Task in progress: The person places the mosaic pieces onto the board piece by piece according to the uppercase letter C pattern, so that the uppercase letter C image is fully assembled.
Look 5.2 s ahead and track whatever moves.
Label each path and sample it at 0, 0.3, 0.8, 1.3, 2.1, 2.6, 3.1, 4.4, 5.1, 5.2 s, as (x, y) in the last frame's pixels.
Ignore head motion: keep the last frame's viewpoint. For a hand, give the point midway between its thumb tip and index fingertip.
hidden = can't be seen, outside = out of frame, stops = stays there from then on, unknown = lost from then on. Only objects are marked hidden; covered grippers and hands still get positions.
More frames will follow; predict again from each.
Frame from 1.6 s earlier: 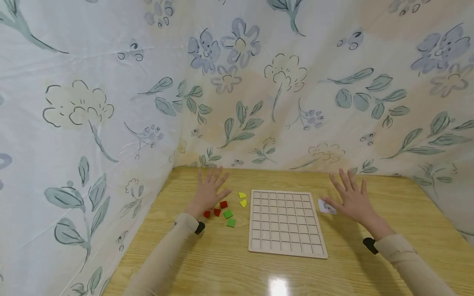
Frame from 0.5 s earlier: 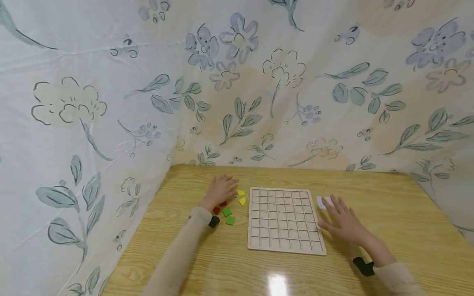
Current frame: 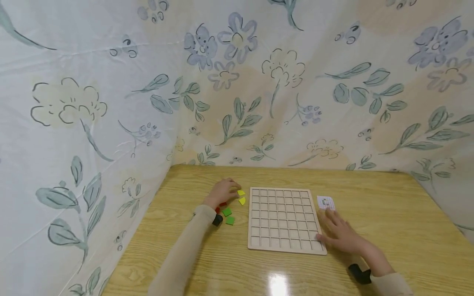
yellow quarter-circle mosaic piece: (241, 193) (242, 193) (242, 192) (243, 192) (255, 193) (263, 193) (267, 195) (270, 197) stops
left hand: (242, 192) (243, 193) (243, 194) (244, 194) (257, 195) (265, 196) (269, 197) (272, 198) stops

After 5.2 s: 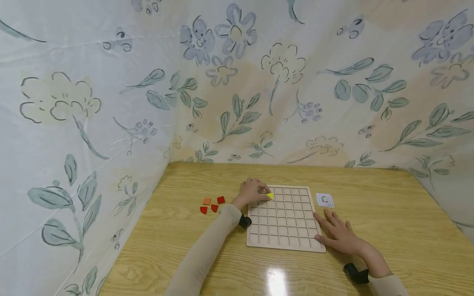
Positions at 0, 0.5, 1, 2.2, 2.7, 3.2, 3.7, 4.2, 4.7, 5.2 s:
left hand: (272, 197) (272, 198) (272, 199) (261, 197) (249, 195) (237, 194) (226, 196) (222, 198) stops

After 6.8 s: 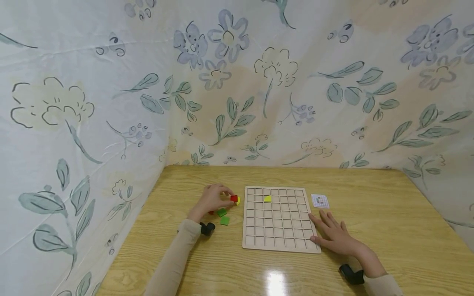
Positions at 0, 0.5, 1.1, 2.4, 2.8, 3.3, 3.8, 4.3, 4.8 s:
red square mosaic piece: (234, 198) (239, 197) (247, 197) (263, 199) (268, 199) (274, 198) stops
left hand: (235, 200) (241, 199) (248, 199) (265, 201) (270, 200) (276, 199) stops

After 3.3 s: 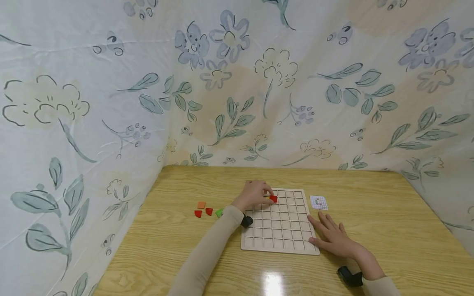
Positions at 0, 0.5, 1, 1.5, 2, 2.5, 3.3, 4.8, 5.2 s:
left hand: (275, 200) (276, 201) (277, 201) (275, 198) (269, 196) (259, 194) (244, 200) (238, 202) (240, 201)

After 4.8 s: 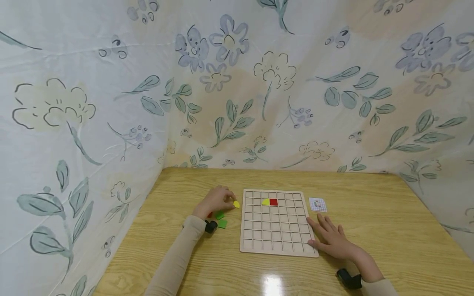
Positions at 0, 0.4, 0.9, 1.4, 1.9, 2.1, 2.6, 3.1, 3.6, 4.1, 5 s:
yellow quarter-circle mosaic piece: (236, 204) (238, 201) (244, 199) (253, 199) (263, 199) (265, 199) (271, 200) (277, 201) (280, 202) stops
left hand: (237, 204) (238, 203) (245, 201) (255, 201) (264, 201) (266, 201) (272, 201) (278, 203) (282, 203) stops

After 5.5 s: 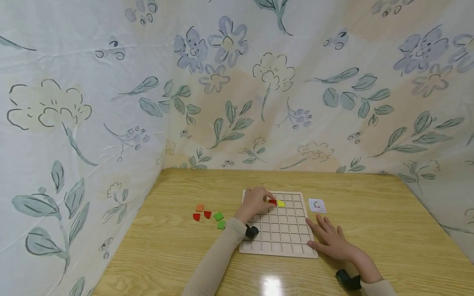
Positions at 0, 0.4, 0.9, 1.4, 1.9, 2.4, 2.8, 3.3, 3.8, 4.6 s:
left hand: (277, 204) (273, 203) (267, 204) (258, 206) (247, 210) (234, 213) (226, 214) (221, 216) (220, 218) (223, 215)

